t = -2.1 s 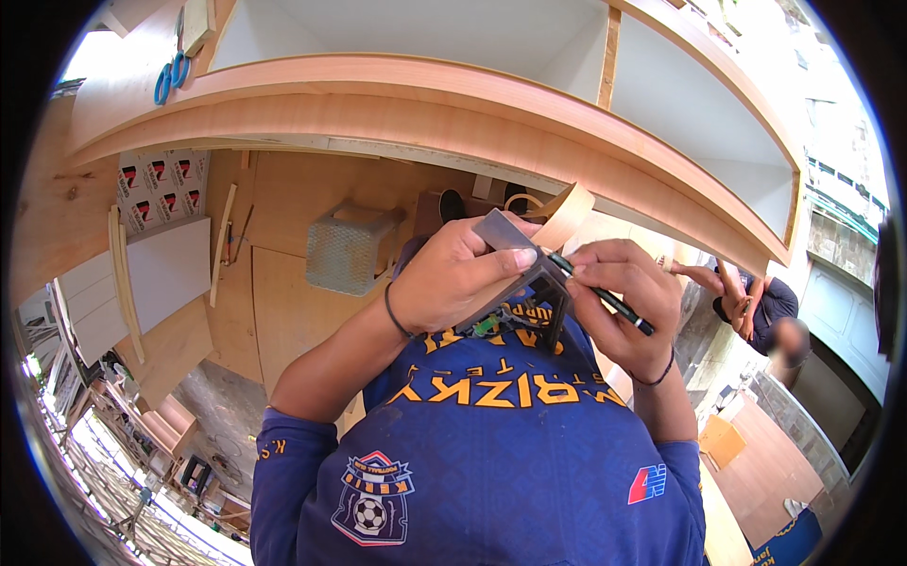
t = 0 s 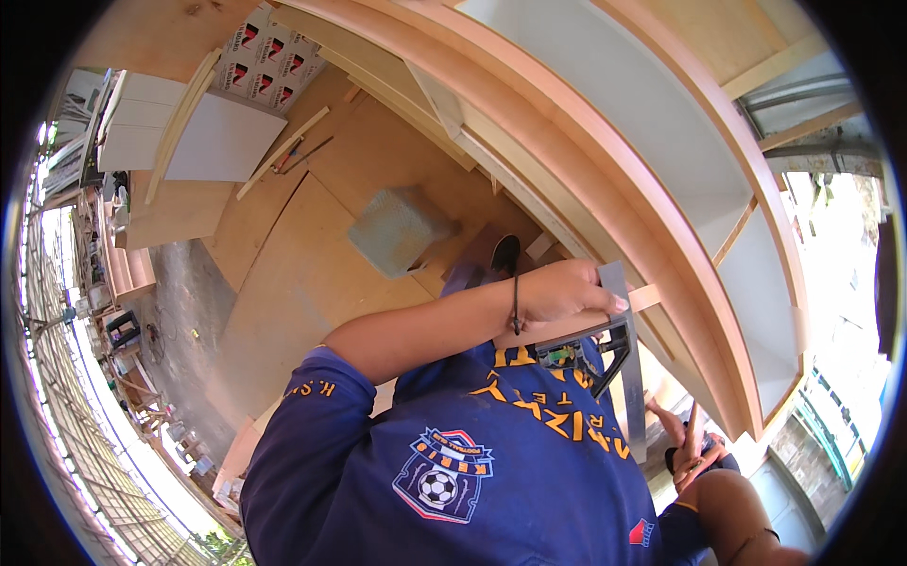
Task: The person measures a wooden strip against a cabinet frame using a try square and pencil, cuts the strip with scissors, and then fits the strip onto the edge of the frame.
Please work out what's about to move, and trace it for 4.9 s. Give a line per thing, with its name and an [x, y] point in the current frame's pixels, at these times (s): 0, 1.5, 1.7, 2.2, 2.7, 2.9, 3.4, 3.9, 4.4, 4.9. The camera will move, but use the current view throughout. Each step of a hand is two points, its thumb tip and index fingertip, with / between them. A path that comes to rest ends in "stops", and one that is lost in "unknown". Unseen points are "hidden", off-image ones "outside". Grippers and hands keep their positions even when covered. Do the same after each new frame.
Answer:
metal try square: [612, 340] outside outside stops
blue-handled scissors: outside outside outside outside hidden [876, 309] [643, 461] stops
thin wooden edging strip: [602, 311] [490, 316] [491, 312] [503, 292] [541, 297] [586, 312] [662, 369] [660, 413] [656, 421] [654, 426]
left hand: [623, 303]/[633, 302] [479, 329]/[479, 327] [480, 325]/[481, 322] [489, 305]/[490, 299] [524, 305]/[524, 300] [569, 317]/[568, 315] [649, 379]/[645, 372] [653, 422]/[649, 413] [652, 432]/[650, 420] [651, 437]/[649, 423]

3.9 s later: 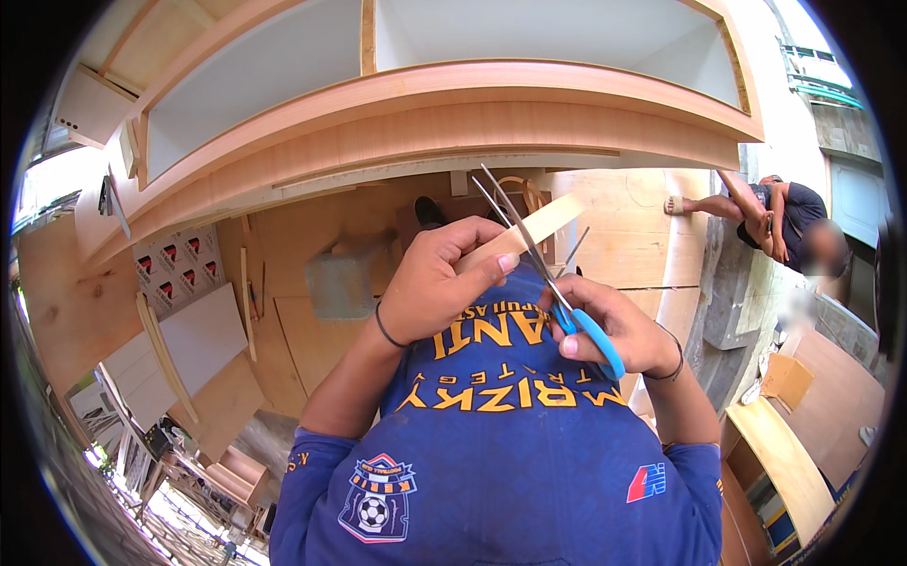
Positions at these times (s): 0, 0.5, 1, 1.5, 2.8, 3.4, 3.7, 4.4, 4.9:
blue-handled scissors: [560, 300] [565, 301] [569, 308] [575, 312] [575, 317] [578, 322] [578, 324] [578, 327] [578, 335]
thin wooden edging strip: [519, 238] [522, 251] [528, 258] hidden [529, 269] [530, 269] [528, 269] [526, 274] [526, 285]
left hand: [509, 259]/[511, 250] [521, 270]/[522, 256] [527, 276]/[526, 259] unknown
right hand: [558, 348]/[543, 310] [561, 354]/[549, 310] [564, 362]/[557, 316] [573, 378]/[561, 313] [568, 370]/[559, 320] [570, 372]/[560, 323] [569, 373]/[559, 323] [567, 377]/[560, 328] [568, 384]/[564, 336]

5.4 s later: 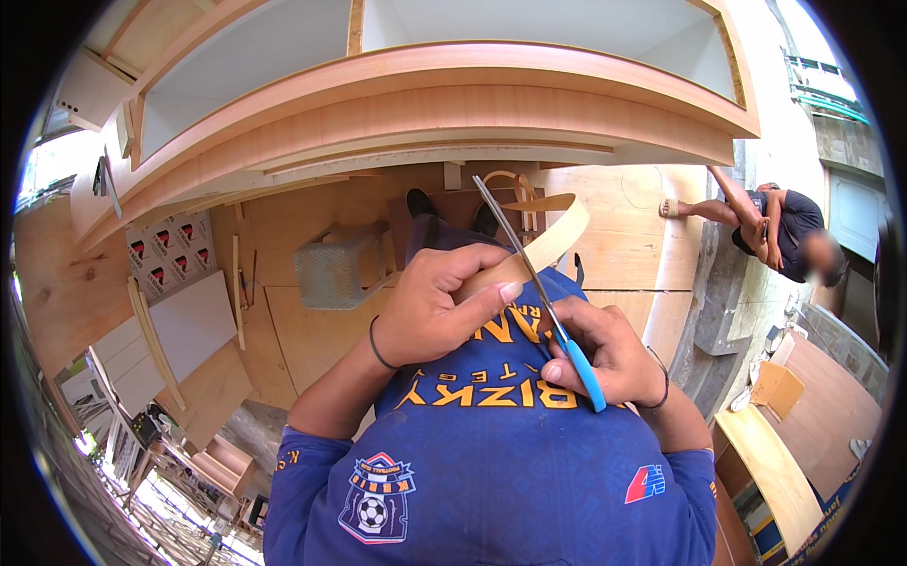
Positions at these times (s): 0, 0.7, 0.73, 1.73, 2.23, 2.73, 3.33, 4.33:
blue-handled scissors: [557, 325] [550, 322] [550, 322] [470, 266] [454, 217] [450, 108] [228, 135] [232, 137]
thin wooden edging strip: [502, 273] [498, 281] [497, 281] [483, 214] [433, 142] [484, 80] [734, 73] [738, 77]
left hand: [513, 291]/[513, 273] [510, 297]/[509, 282] [510, 297]/[508, 282] [491, 267]/[466, 158] [435, 177]/[463, 91] [428, 47]/[469, 14] [197, 110]/[231, 91] [198, 117]/[233, 100]
right hand: [542, 375]/[544, 330] [538, 376]/[540, 334] [538, 376]/[540, 334] [501, 326]/[503, 250] [621, 240]/[625, 210] [529, 186]/[529, 132] [739, 77]/[740, 82] [744, 96]/[745, 78]

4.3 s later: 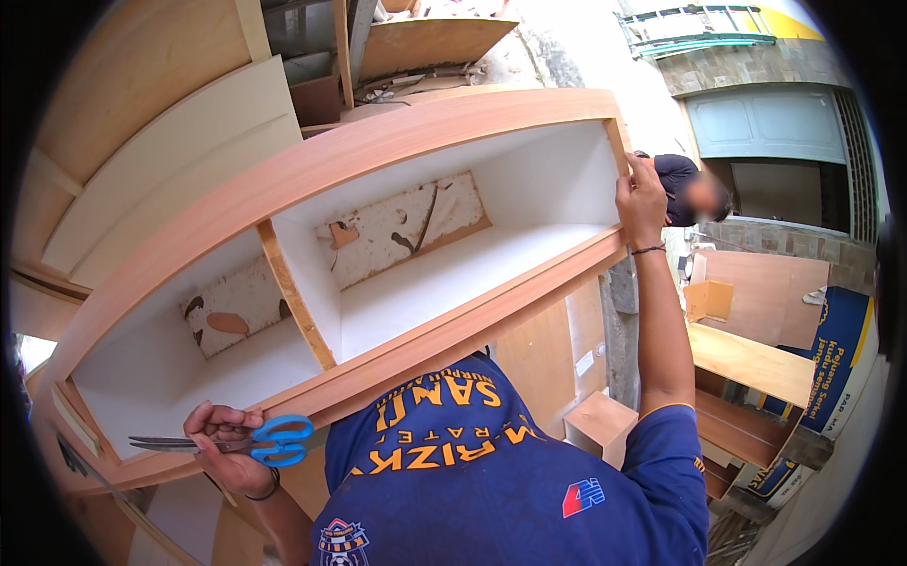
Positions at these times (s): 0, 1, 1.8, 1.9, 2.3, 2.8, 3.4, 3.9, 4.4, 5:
blue-handled scissors: [238, 444] [240, 445] [237, 436] [233, 423] [215, 233] [292, 155] [249, 177] [273, 178] [271, 176] [303, 182]
thin wooden edging strip: [621, 157] [621, 156] [630, 164] [628, 160] [623, 153] [630, 165] [628, 162] [623, 161] [634, 170] [653, 180]
left hand: [191, 443]/[202, 401] [192, 441]/[204, 401] [192, 413]/[182, 379] [197, 386]/[176, 356] [235, 194]/[241, 145] [272, 168]/[286, 124] [291, 173]/[281, 129] [307, 162]/[314, 128] [300, 167]/[298, 126] [311, 146]/[308, 106]
right hand: [628, 176]/[627, 155] [625, 168]/[624, 145] [636, 170]/[639, 154] [632, 165]/[635, 149] [626, 161]/[630, 148] [634, 167]/[639, 154] [633, 167]/[636, 154] [630, 164]/[633, 153] [642, 170]/[642, 158] [657, 180]/[657, 165]

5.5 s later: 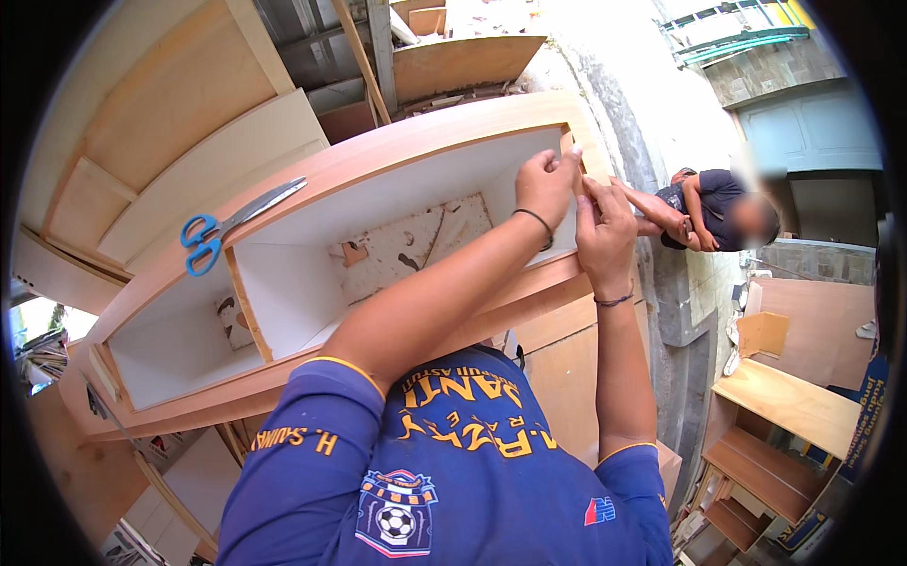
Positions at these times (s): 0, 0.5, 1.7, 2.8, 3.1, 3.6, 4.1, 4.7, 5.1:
thin wooden edging strip: [582, 173] [589, 179] [589, 181] [591, 179] [598, 190] stops
left hand: [572, 153]/[564, 160] [585, 157]/[571, 154] stops
right hand: [586, 197]/[585, 177] [589, 193]/[585, 178] [589, 193]/[586, 180] [587, 191]/[588, 177] [622, 206]/[623, 192] [605, 217]/[609, 206] [609, 220]/[610, 219] [611, 230]/[617, 228] [595, 202]/[615, 185]

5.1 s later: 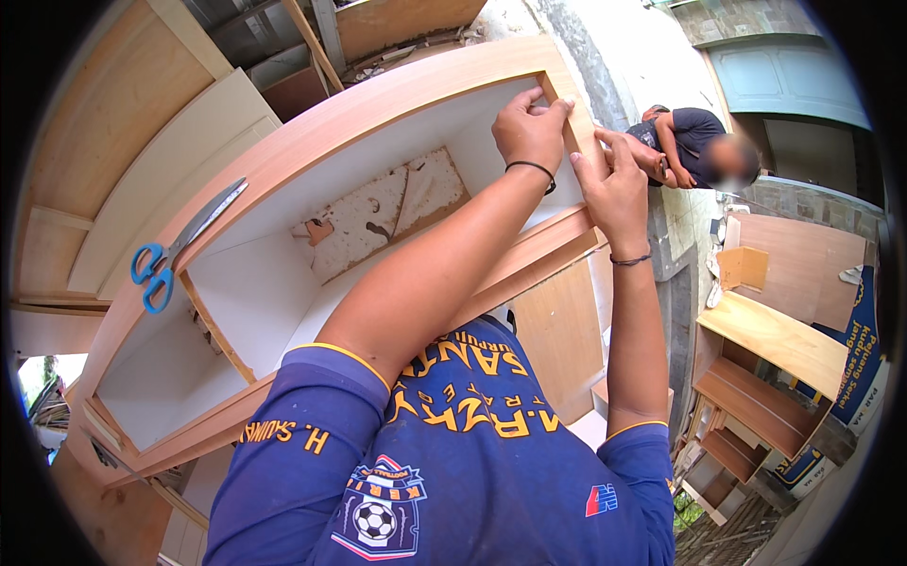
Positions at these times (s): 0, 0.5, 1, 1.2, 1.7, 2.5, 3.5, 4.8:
thin wooden edging strip: [584, 136] [583, 135] [582, 133] [581, 132] [580, 130] [579, 137] [577, 139] [560, 160]
left hand: [568, 105]/[540, 93] [569, 105]/[539, 92] [566, 106]/[539, 84] [567, 103]/[541, 82] [565, 108]/[538, 81] [563, 106]/[536, 80] [558, 106]/[530, 80] [554, 183]/[580, 154]
right hand: [577, 155]/[598, 135] [576, 155]/[598, 135] [577, 148]/[587, 132] [576, 149]/[588, 134] [573, 148]/[591, 136] [584, 176]/[592, 154] [586, 178]/[598, 171] [575, 179]/[565, 172]

